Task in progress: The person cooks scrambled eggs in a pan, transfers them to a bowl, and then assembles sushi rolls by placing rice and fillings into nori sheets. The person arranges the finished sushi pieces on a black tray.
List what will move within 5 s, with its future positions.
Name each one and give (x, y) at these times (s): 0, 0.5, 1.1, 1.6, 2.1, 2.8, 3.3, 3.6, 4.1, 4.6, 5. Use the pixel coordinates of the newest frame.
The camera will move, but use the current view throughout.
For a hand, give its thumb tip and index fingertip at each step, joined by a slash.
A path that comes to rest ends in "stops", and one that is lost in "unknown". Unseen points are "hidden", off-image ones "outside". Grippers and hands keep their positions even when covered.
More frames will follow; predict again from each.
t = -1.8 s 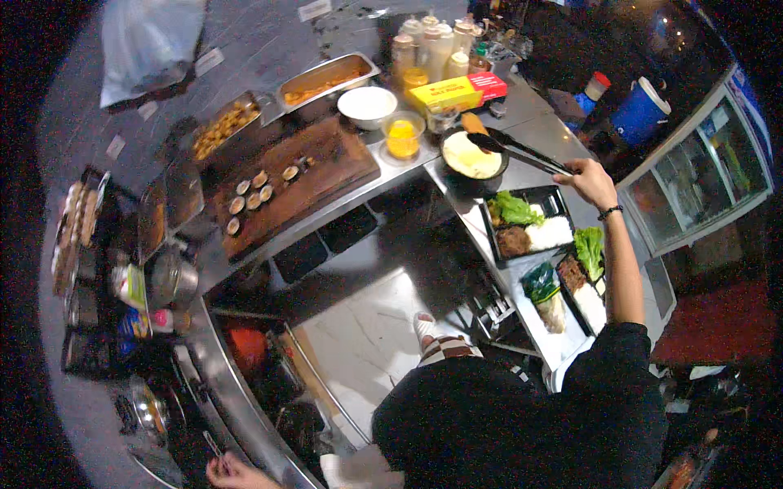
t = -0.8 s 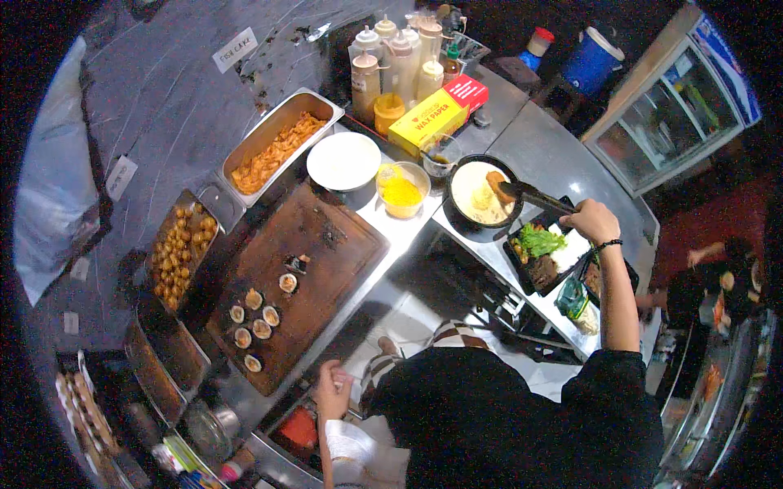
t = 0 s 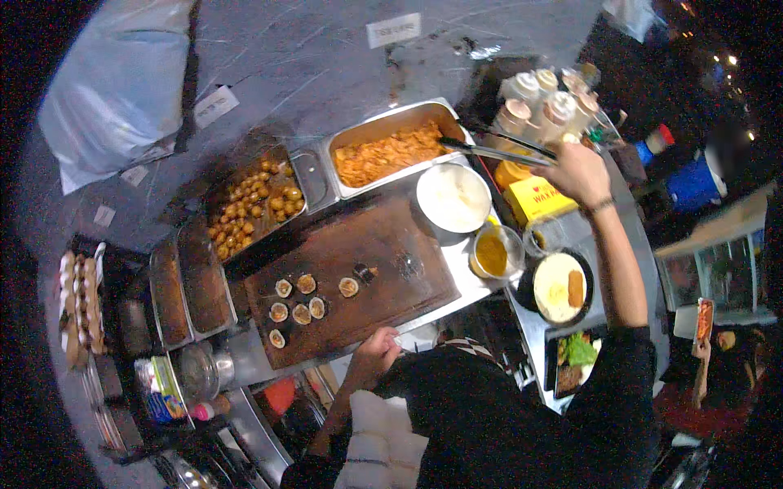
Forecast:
black-tipped metal tongs: (502, 148) (450, 135) (481, 127) (630, 283) (589, 310) (620, 298) (476, 142) (458, 133) (559, 172) (597, 316) (592, 310)
orange fish cake strips: hidden (431, 148) (441, 123) (595, 248) (564, 283) stops
orange fish cake strips: hidden hidden hidden hidden hidden hidden hidden (437, 149) (497, 155) (571, 278) (569, 280)
left hand: (398, 347)/(394, 332) (385, 342)/(378, 326) (353, 323)/(354, 305) (413, 343)/(419, 326) (454, 361)/(462, 346) (457, 358)/(465, 343) (391, 343)/(390, 326) (362, 340)/(360, 324) (377, 333)/(379, 317) (434, 353)/(440, 337) (437, 364)/(444, 348)
right hand: (538, 171)/(552, 155) (464, 117)/(471, 117) (520, 135)/(526, 132) (646, 333)/(656, 322) (600, 343)/(607, 337) (636, 335)/(646, 326) (507, 139)/(515, 134) (489, 123)/(498, 119) (596, 220)/(608, 209) (604, 356)/(614, 352) (596, 340)/(608, 335)

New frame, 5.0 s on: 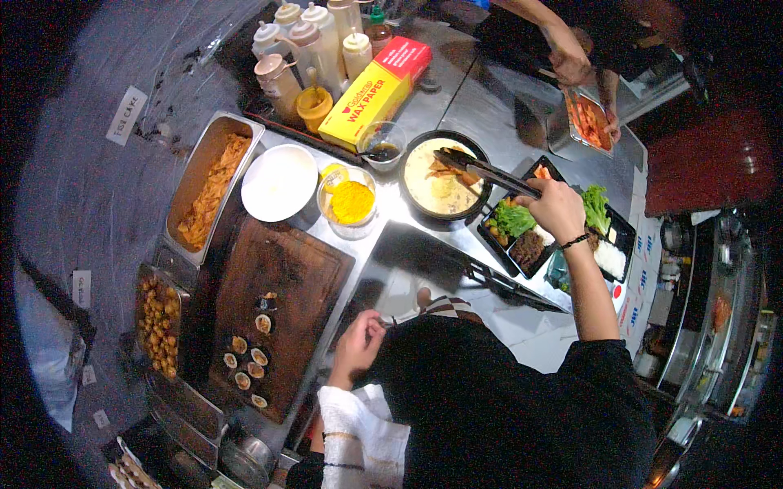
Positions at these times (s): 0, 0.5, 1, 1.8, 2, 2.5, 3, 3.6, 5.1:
black-tipped metal tongs: (492, 175) (505, 156) (183, 250) (155, 279) (150, 285) (348, 150) (521, 203) (308, 162) (362, 184)
glazed baby potato: hidden hidden hidden (184, 284) (178, 283) (314, 148) (471, 201) hidden hidden
left hand: (381, 331)/(376, 314) (379, 330)/(373, 316) (308, 363)/(295, 352) (278, 368)/(267, 357) (276, 362)/(264, 349) (298, 349)/(293, 336) (373, 317)/(365, 300) (319, 359)/(308, 344) (313, 351)/(306, 336)
right hand: (518, 202)/(530, 187) (532, 185)/(549, 169) (210, 222)/(188, 196) (154, 257)/(147, 251) (148, 261)/(144, 253) (451, 161)/(436, 111) (567, 231)/(571, 210) (408, 154)/(374, 110) (415, 211)/(429, 177)

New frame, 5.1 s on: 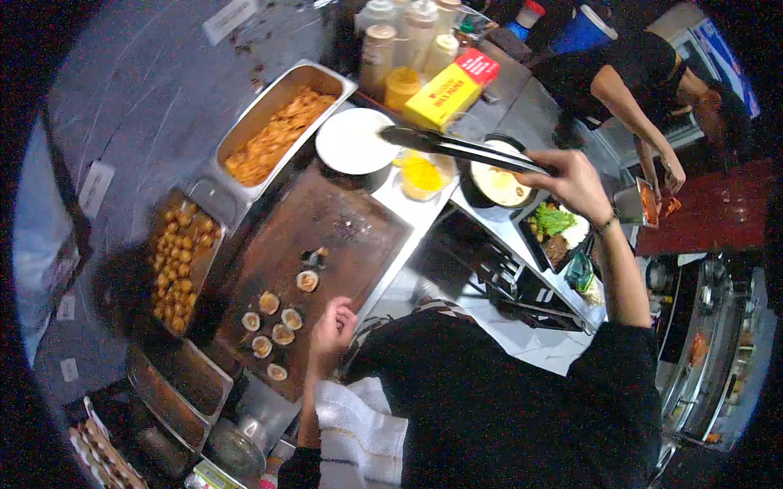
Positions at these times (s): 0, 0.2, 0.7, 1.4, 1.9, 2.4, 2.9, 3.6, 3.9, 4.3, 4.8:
black-tipped metal tongs: (467, 150) (554, 192) (537, 203) (395, 132) (230, 178) (261, 169) (554, 190) (549, 200) (566, 160) (197, 243) (182, 323)
glazed baby potato: (389, 134) (508, 163) (494, 182) hidden hidden hidden hidden hidden hidden hidden hidden
glazed baby potato: hidden hidden hidden hidden (206, 204) (208, 190) (499, 160) (501, 180) hidden hidden hidden
left hand: (355, 315)/(349, 299) (413, 303)/(408, 284) (441, 296)/(436, 280) (376, 330)/(366, 315) (314, 370)/(300, 359) (317, 355)/(306, 341) (396, 314)/(389, 295) (435, 313)/(428, 297) (408, 327)/(400, 311) (338, 362)/(324, 350) (319, 393)/(302, 385)
right hand: (515, 180)/(522, 159) (585, 223)/(592, 211) (571, 229)/(576, 214) (469, 157)/(464, 124) (253, 171)/(256, 148) (323, 168)/(321, 139) (587, 224)/(592, 206) (580, 229)/(586, 211) (598, 203)/(601, 182) (247, 218)/(216, 198) (171, 313)/(164, 305)

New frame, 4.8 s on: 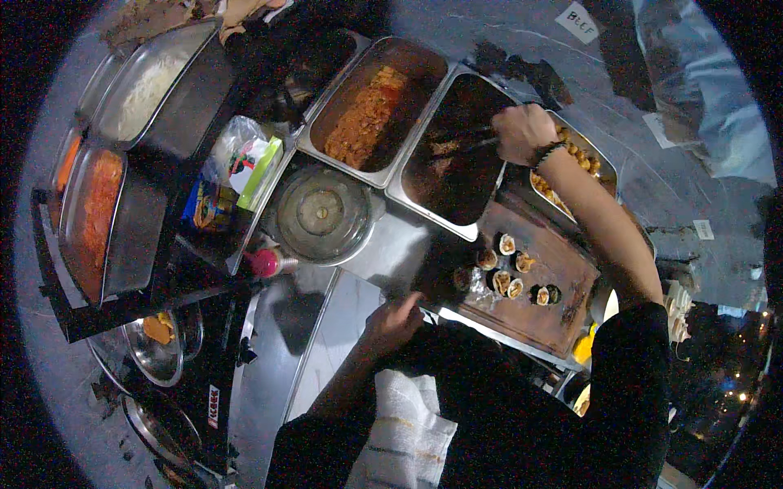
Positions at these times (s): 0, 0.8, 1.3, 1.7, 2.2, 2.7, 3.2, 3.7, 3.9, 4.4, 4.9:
black-tipped metal tongs: (467, 139) (587, 172) (663, 368) (607, 433) (589, 431) (597, 431) (633, 265) stops
clump of shredded beef: (440, 147) (507, 106) (665, 311) (613, 393) (581, 398) stops
left hand: (420, 315)/(420, 292) (441, 302)/(449, 287) (480, 326)/(489, 314) (505, 367)/(513, 357) (506, 393)/(515, 385) (490, 378)/(498, 371) (479, 329)/(489, 317) (516, 366)/(524, 358) (544, 388)/(552, 380) (566, 381)/(573, 361) (572, 388)/(578, 365)
right hand: (507, 143)/(512, 135) (629, 232)/(635, 213) (650, 409)/(656, 407) (594, 459)/(599, 459) (581, 457)/(589, 453) (592, 458)/(602, 453) (635, 290)/(654, 297) (605, 427)/(608, 425) (579, 427)/(582, 423) (569, 434)/(576, 430) (560, 439)/(567, 433)

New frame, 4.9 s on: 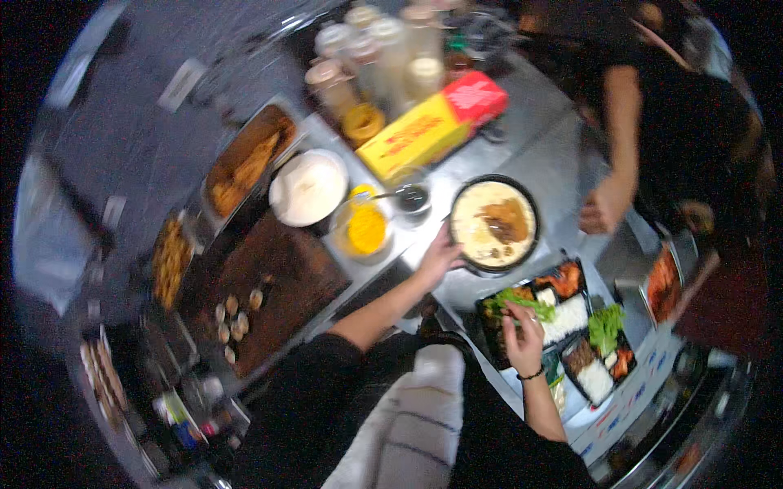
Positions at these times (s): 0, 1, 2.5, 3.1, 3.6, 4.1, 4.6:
black bowl of rice and egg: (493, 224) (528, 223) stops
black rectangular tray: hidden hidden (384, 362) (361, 324) (333, 314) (331, 305) (317, 298)
sushi roll end piece: (266, 282) (266, 282) (266, 282) (266, 282) (268, 290) (269, 291) (265, 308)
left hand: (462, 246)/(444, 216) (377, 369)/(375, 364) (336, 420)/(326, 414) (275, 308)/(253, 287) (273, 302)/(268, 276) (273, 305)/(274, 286) (273, 320)/(274, 301)
right hand: (508, 319)/(507, 304) (412, 337)/(408, 327) (430, 360)/(432, 363) (428, 369)/(437, 361) (387, 364)/(399, 363) (384, 353)/(388, 356) (360, 345)/(370, 345)

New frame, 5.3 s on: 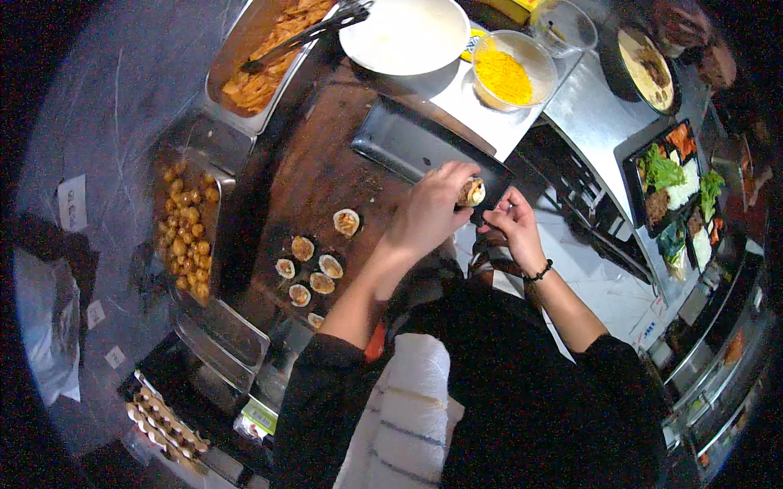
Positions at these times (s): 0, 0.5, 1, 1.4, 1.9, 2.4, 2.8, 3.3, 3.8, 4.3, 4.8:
sushi roll end piece: (471, 192) (454, 188) stops
sushi roll slice: (346, 222) (349, 220) (353, 217) (405, 178) (441, 164) (448, 161) (445, 156) (438, 163) (441, 165) (411, 183) (411, 183)
sushi roll slice: (330, 265) (330, 265) (330, 265) (330, 265) (330, 265) (330, 265) (330, 265) (330, 265) (330, 265) (329, 268) (363, 262)
left hand: (469, 205)/(478, 174) (390, 218)/(356, 182) (372, 220)/(355, 199) (408, 200)/(404, 157) (423, 179)/(434, 153) (427, 175)/(446, 149) (447, 184)/(429, 140) (461, 177)/(424, 143) (462, 173)/(425, 139) (371, 262)/(331, 243) (372, 262)/(358, 240)
right hand: (484, 209)/(499, 207) (485, 220)/(485, 206) (491, 239)/(486, 224) (486, 227)/(486, 212) (494, 209)/(495, 195) (494, 199)/(498, 179) (475, 171)/(446, 143) (473, 165)/(448, 151) (476, 158)/(454, 146) (448, 167)/(412, 148) (404, 247)/(382, 232)

